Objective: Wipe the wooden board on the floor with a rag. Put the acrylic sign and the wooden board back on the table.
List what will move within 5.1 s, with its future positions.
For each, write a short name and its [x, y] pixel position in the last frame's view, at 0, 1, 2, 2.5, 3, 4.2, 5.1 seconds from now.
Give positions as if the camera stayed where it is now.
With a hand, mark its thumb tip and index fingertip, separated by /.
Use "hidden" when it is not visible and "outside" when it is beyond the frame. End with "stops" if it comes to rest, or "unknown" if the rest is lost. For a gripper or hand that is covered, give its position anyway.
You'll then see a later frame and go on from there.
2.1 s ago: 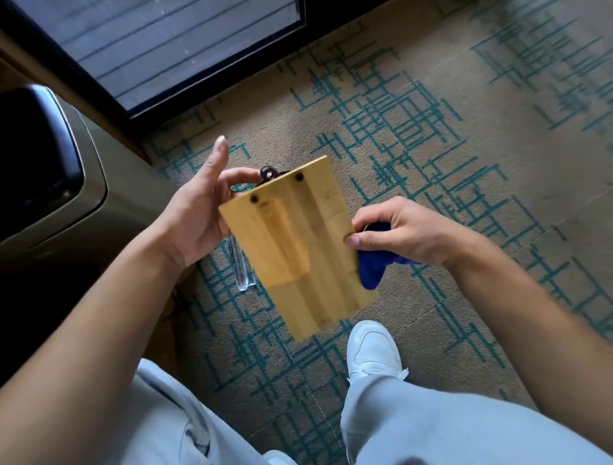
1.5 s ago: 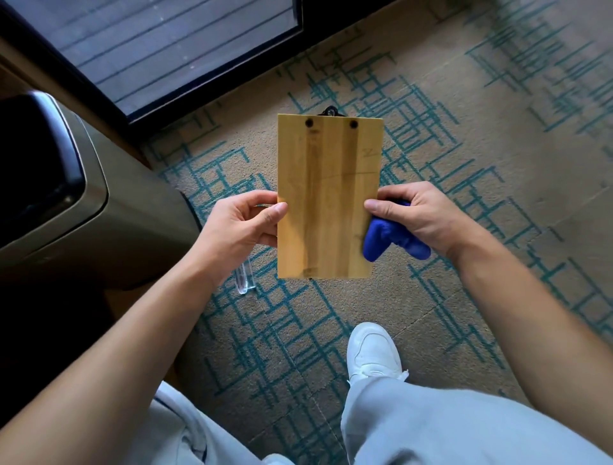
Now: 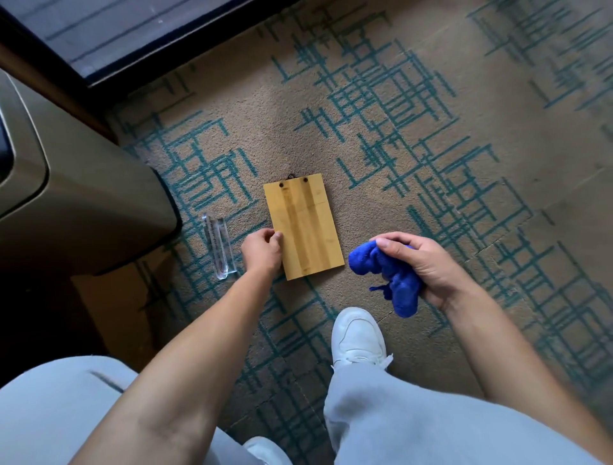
blue rag: [389, 273] [360, 222] hidden hidden hidden hidden hidden
left hand: [276, 231]/[277, 233] [350, 189]/[332, 193] unknown
right hand: [378, 244]/[374, 244] [357, 171]/[359, 184] unknown

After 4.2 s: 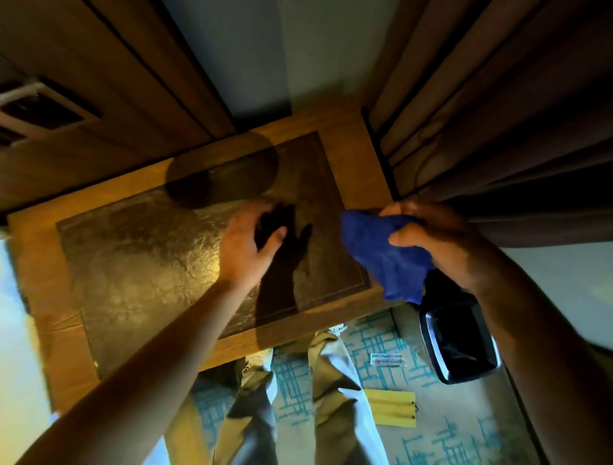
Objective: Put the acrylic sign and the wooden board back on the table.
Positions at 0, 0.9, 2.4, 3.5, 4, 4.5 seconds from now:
blue rag: [391, 254] [328, 190] [349, 196] stops
left hand: [284, 230]/[273, 210] [259, 230]/[244, 202] [260, 248]/[257, 231] [394, 391]/[410, 373] [386, 373]/[406, 365] [384, 368]/[400, 360]
right hand: [392, 240]/[380, 230] [348, 153]/[363, 139] [384, 268]/[388, 260] [386, 442]/[401, 453] [394, 418]/[404, 431] [391, 415]/[394, 423]

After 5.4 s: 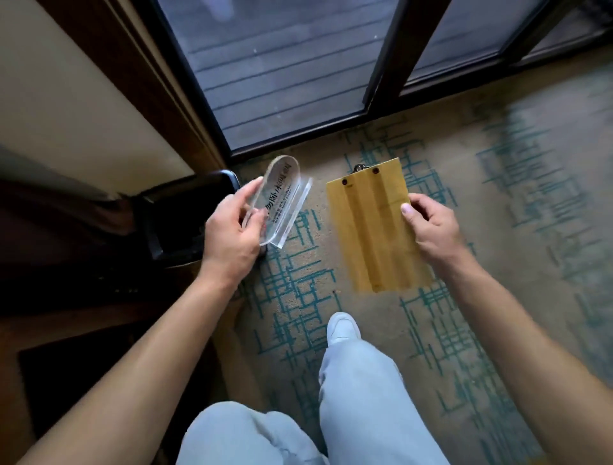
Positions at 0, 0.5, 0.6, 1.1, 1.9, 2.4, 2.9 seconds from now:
wooden clipboard: [378, 227] hidden hidden hidden hidden hidden outside
clear acrylic sign: [281, 201] hidden hidden hidden hidden hidden outside

